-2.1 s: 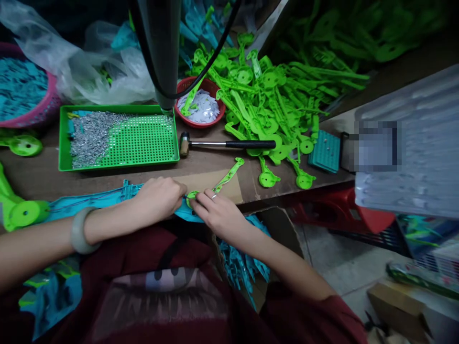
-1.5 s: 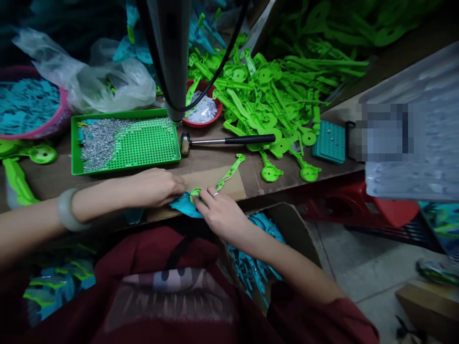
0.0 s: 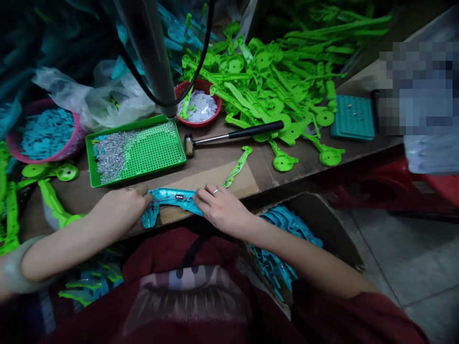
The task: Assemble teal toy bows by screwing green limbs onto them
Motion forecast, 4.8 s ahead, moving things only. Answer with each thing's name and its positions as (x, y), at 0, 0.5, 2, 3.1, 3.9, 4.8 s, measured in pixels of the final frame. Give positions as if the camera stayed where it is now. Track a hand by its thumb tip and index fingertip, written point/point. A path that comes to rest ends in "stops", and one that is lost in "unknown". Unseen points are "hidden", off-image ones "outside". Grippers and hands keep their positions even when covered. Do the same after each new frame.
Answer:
teal toy bow body: (150, 208) (150, 219) (151, 215) (138, 196) (138, 189) (137, 199)
green limb base half: (233, 175) (233, 175) (234, 174) (223, 160) (223, 160) (229, 161)
translucent plastic blade insert: hidden hidden hidden outside outside (282, 155)
left hand: (142, 200)/(144, 202) (184, 199)/(192, 193) (185, 195)/(183, 198) (187, 206)/(192, 198) (179, 214)/(185, 199) (212, 186)/(218, 171)
right hand: (199, 207)/(197, 202) (199, 207)/(196, 201) (198, 206)/(194, 199) (238, 13)/(227, 14) outside/(293, 28) (264, 179)/(258, 174)

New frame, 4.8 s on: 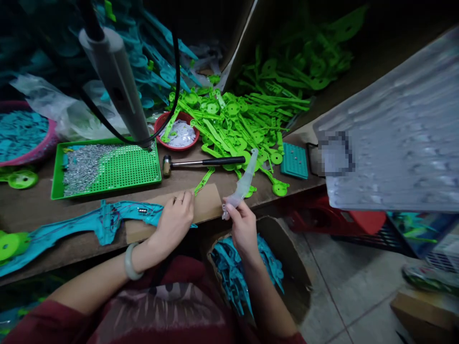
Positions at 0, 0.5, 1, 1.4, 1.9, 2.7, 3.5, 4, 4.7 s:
green limb base half: (200, 185) (200, 185) (200, 184) (192, 194) (187, 193) (187, 195) (183, 194) (184, 191) (185, 190)
translucent plastic blade insert: (242, 185) (210, 181) (223, 171) (212, 181) (207, 179) stops
left hand: (184, 206)/(191, 193) (182, 205)/(191, 195) (183, 204)/(189, 203) (170, 216)/(183, 208) (171, 217)/(182, 210) (173, 214)/(184, 210) (181, 217)/(190, 209) (177, 215)/(188, 207) (180, 211)/(188, 200)
right hand: (227, 204)/(224, 199) (204, 204)/(200, 194) (219, 193)/(216, 188) (204, 196)/(199, 187) (199, 192)/(196, 194) stops

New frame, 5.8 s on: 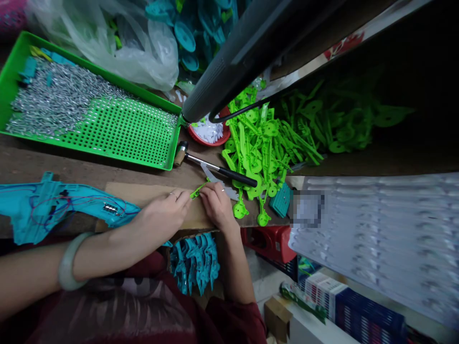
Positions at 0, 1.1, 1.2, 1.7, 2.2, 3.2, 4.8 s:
green limb base half: (196, 192) (197, 191) (194, 194) (182, 207) (182, 204) (182, 205) (200, 196)
translucent plastic blade insert: (218, 183) (215, 181) (217, 182) (247, 234) (204, 230) (216, 223) (199, 203)
left hand: (176, 208)/(189, 198) (178, 207)/(189, 198) (177, 211)/(192, 200) (143, 244)/(157, 219) (139, 226)/(158, 217) (140, 226)/(157, 214) unknown
right hand: (202, 195)/(196, 192) (224, 192)/(221, 184) (224, 194)/(222, 187) (229, 235)/(223, 223) (192, 235)/(184, 221) (206, 225)/(197, 218) (303, 130)/(305, 131)

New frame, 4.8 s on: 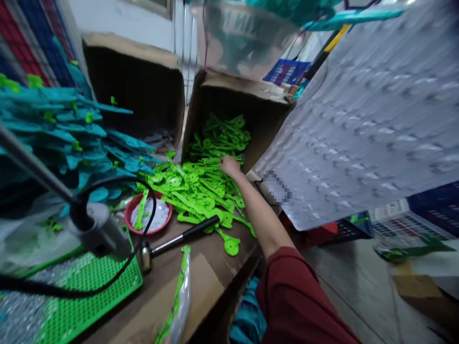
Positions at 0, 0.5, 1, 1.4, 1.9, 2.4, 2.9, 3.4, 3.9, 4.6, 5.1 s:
green limb base half: (177, 296) (177, 296) (178, 296) (171, 298) (171, 298) (171, 298) (171, 298) (171, 298) (172, 299) (185, 306) (187, 306)
translucent plastic blade insert: (184, 301) (184, 301) (184, 301) (184, 301) (184, 301) (184, 301) (184, 301) (184, 301) (179, 315) (190, 313) (191, 317)
green limb cover half: hidden hidden (246, 149) outside (180, 300) (175, 289) (170, 288) (173, 291) (177, 299) (183, 300) (187, 300)
right hand: (215, 165)/(217, 162) (207, 167)/(207, 161) (276, 139)/(256, 134) (254, 285)/(234, 270) outside/(157, 336) outside/(156, 328) outside outside (176, 322)/(183, 305) (187, 278)/(185, 270) (189, 279)/(186, 272)

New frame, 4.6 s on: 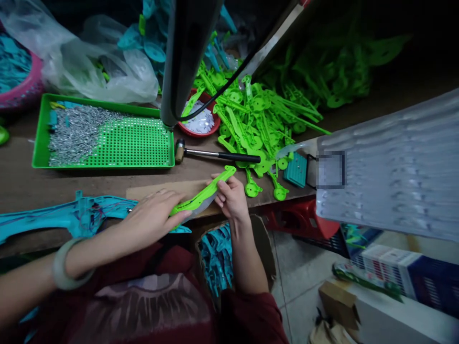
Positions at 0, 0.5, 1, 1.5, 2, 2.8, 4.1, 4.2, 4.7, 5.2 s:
green limb base half: (206, 197) (207, 198) (207, 199) (205, 201) (207, 196) (207, 200) (189, 200) (189, 200) (189, 200) (193, 195)
translucent plastic blade insert: (206, 204) (205, 206) (204, 208) (206, 206) (205, 205) (203, 210) (189, 206) (189, 206) (189, 206) (193, 198)
green limb cover half: (205, 193) (207, 195) (207, 196) (206, 198) (208, 193) (206, 197) (186, 198) (186, 198) (186, 198) (190, 194)
gray corded electric screwdriver: (186, 57) (186, 57) (186, 57) (186, 57) (186, 57) (186, 57) (207, 57) (213, 49) (214, 50) (204, 78)
left hand: (187, 211)/(187, 198) (189, 212)/(191, 202) (174, 219)/(174, 207) (166, 224)/(173, 209) (178, 221)/(179, 212) (188, 216)/(186, 215) unknown
right hand: (217, 180)/(213, 176) (220, 181)/(213, 178) (220, 181)/(216, 181) (187, 211)/(187, 215) (184, 213)/(184, 208) (206, 196)/(198, 200) (146, 82)/(156, 66) (147, 77)/(154, 53) (140, 57)/(155, 38) (147, 78)/(158, 78)

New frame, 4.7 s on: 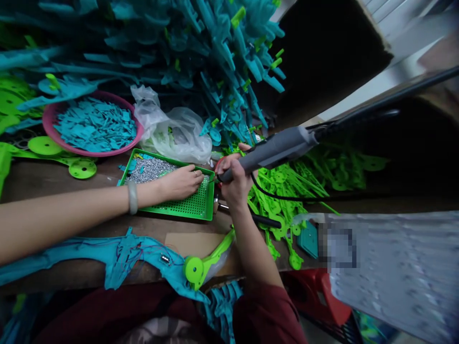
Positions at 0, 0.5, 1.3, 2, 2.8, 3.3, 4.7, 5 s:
green limb base half: (217, 254) (222, 252) (215, 248) (211, 251) (216, 242) (217, 244) (215, 239) (216, 237)
translucent plastic blade insert: (219, 263) (224, 257) (216, 256) (211, 260) (215, 250) (217, 252) (217, 245) hidden
green limb cover half: (216, 252) (220, 250) (214, 246) (210, 248) (214, 239) (215, 242) (214, 236) (214, 235)
gray corded electric screwdriver: (269, 153) (250, 160) (246, 160) (319, 238) (305, 191) (258, 168) hidden (285, 278)
left hand: (194, 189)/(195, 191) (210, 312)/(218, 280) (196, 288)/(209, 268) (190, 291)/(204, 269) (193, 283)/(208, 263) (199, 284)/(209, 262) (195, 278)/(206, 260) (195, 281)/(204, 263)
right hand: (233, 161)/(239, 146) (222, 162)/(223, 157) (217, 161)/(221, 158) (273, 224)/(275, 212) (256, 189)/(258, 177) (223, 169)/(226, 165) unknown

